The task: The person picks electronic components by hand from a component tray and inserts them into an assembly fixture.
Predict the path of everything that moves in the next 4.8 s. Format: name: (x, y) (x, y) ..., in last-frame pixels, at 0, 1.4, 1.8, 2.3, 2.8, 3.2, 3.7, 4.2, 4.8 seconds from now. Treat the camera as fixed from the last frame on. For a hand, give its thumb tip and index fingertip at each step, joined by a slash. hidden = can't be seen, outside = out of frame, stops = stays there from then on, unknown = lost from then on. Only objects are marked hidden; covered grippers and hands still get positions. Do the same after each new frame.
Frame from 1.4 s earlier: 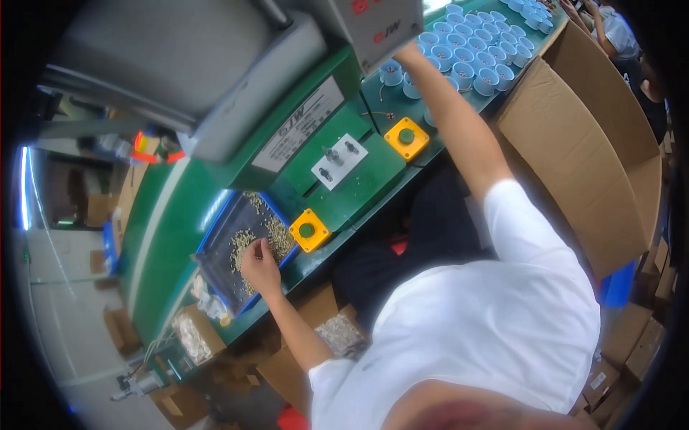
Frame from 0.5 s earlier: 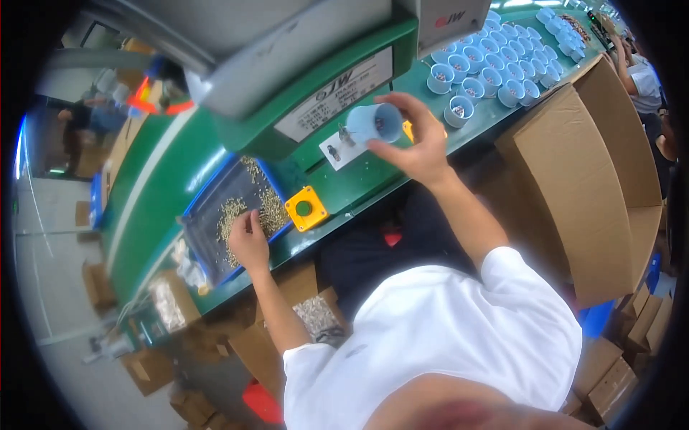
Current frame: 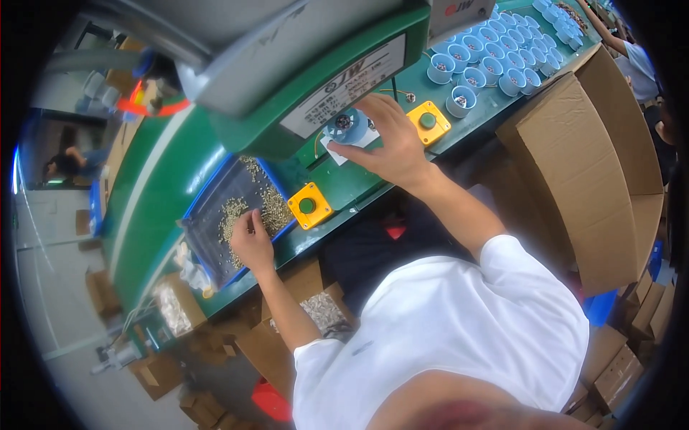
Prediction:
left hand: (256, 212)/(253, 214) (319, 191)/(315, 190) (323, 189)/(319, 187) (309, 169)/(303, 165) (328, 114)/(320, 104) (340, 118)/(329, 98) (351, 118)/(344, 81) (321, 194)/(310, 189) (274, 202)/(264, 194)
right hand: (335, 144)/(348, 102) (430, 118)/(427, 110) (427, 125)/(423, 117) (425, 123)/(420, 117) (426, 127)/(421, 119) (426, 129)/(422, 120) (428, 127)/(423, 119) (434, 135)/(433, 120) (431, 132)/(433, 110)

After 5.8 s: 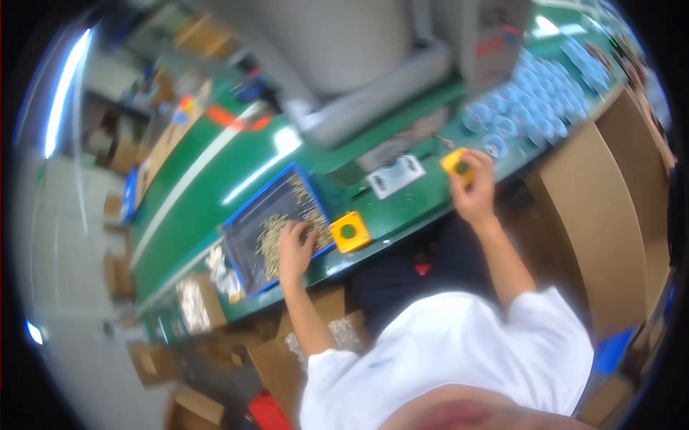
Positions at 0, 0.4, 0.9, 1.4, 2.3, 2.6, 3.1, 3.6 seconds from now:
light blue plastic cup housing: hidden (413, 154) hidden hidden hidden hidden hidden (519, 55)
light blue plastic cup housing: (494, 146) (494, 146) (516, 147) (532, 147) (395, 161) stops
left hand: (315, 233)/(310, 228) (310, 233)/(307, 230) (316, 228)/(313, 224) (320, 223)/(317, 223) (302, 231)/(301, 231) (301, 231)/(301, 231) (348, 235)/(348, 232) (344, 209)/(346, 208)
right hand: (453, 176)/(461, 156) (392, 177)/(403, 132) (437, 87)/(433, 66) (515, 147)/(522, 140) (385, 184)/(401, 142) (395, 184)/(412, 139) (469, 173)/(472, 164) (459, 172)/(463, 156)

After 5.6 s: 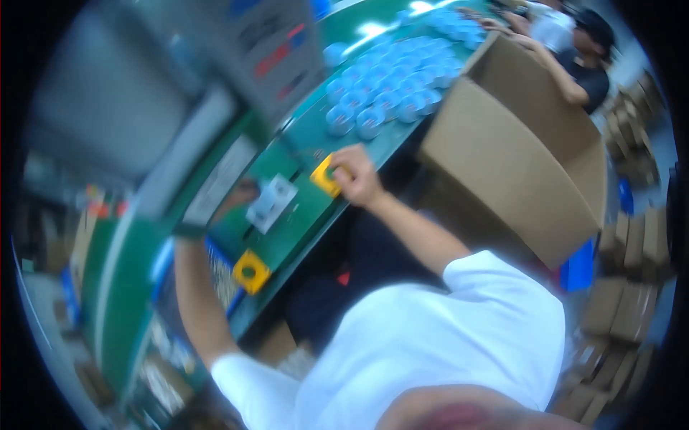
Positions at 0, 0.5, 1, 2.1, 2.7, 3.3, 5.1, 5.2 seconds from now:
light blue plastic cup housing: (340, 119) (340, 119) (340, 119) (340, 119) (342, 119) (344, 118) (261, 193) (261, 193)
left hand: (242, 197)/(244, 190) (252, 271)/(248, 268) (221, 277)/(218, 275) (212, 287)/(214, 296) (210, 293)/(211, 296) (210, 288)/(210, 291) (245, 268)/(242, 266) (250, 268)/(248, 265)
right hand: (337, 173)/(334, 165) (346, 176)/(343, 170) (337, 180)/(336, 170) (276, 201)/(276, 162) (275, 99)/(285, 81) (340, 130)/(344, 111) (328, 174)/(331, 169) (334, 181)/(336, 177)

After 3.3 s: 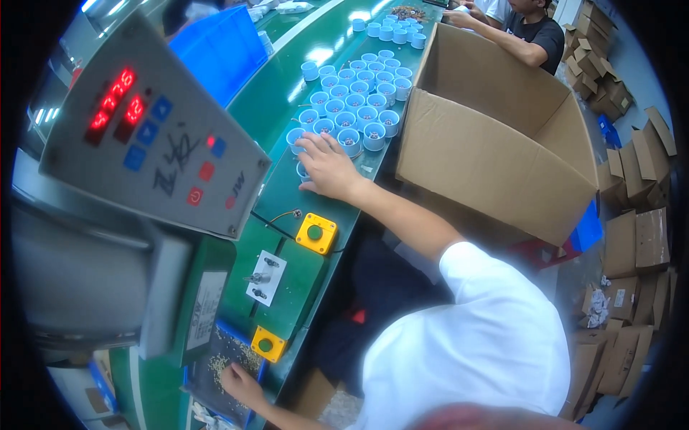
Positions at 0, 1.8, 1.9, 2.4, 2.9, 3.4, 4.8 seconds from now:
light blue plastic cup housing: (307, 171) (247, 281) stops
left hand: (234, 365)/(235, 367) (259, 342)/(257, 341) (264, 341)/(261, 338) (260, 323)/(257, 322) (259, 327)/(256, 325) (234, 280)/(227, 279) (250, 269)/(236, 260)
right hand: (307, 182)/(305, 163) (307, 235)/(308, 230) (316, 240)/(316, 235) (313, 237)/(309, 228) (312, 239)/(306, 227) (317, 227)/(310, 212) (317, 227)/(311, 217)

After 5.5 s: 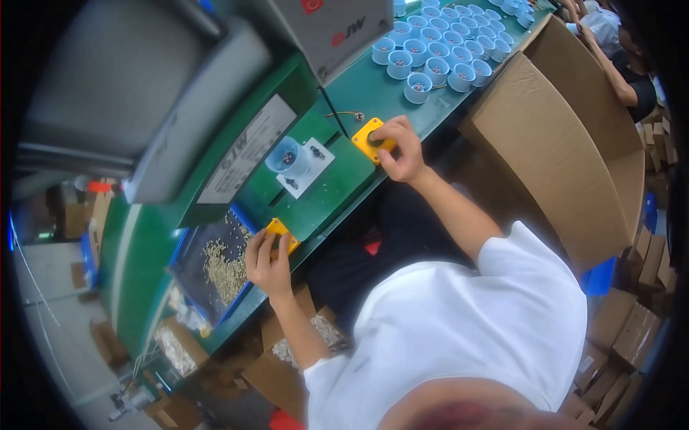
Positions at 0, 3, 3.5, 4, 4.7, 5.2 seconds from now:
light blue plastic cup housing: (289, 158) (289, 158) (289, 158) (297, 159) (311, 160) (332, 157)
right hand: (381, 149)/(377, 135) (397, 108)/(397, 84) (371, 129)/(367, 107) (451, 111)/(428, 79) unknown

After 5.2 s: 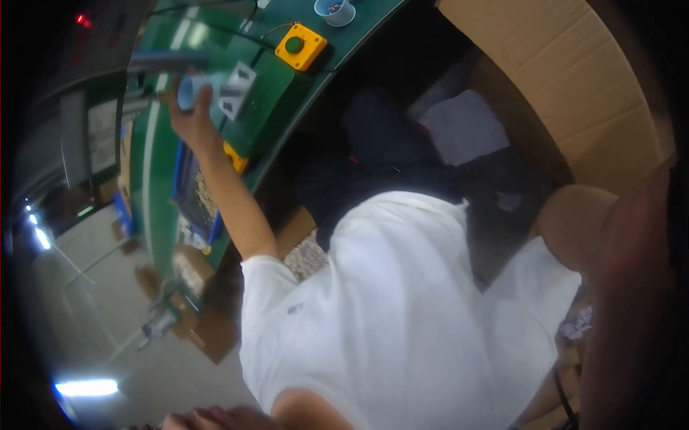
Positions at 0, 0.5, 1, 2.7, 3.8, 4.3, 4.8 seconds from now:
light blue plastic cup housing: (199, 92) (129, 171) (129, 171) hidden hidden hidden hidden
left hand: (197, 91)/(176, 82) (222, 155)/(203, 153) (207, 180)/(188, 181) (197, 251)/(185, 245) (156, 349)/(147, 349) (151, 356)/(141, 356) (141, 347)/(129, 346)

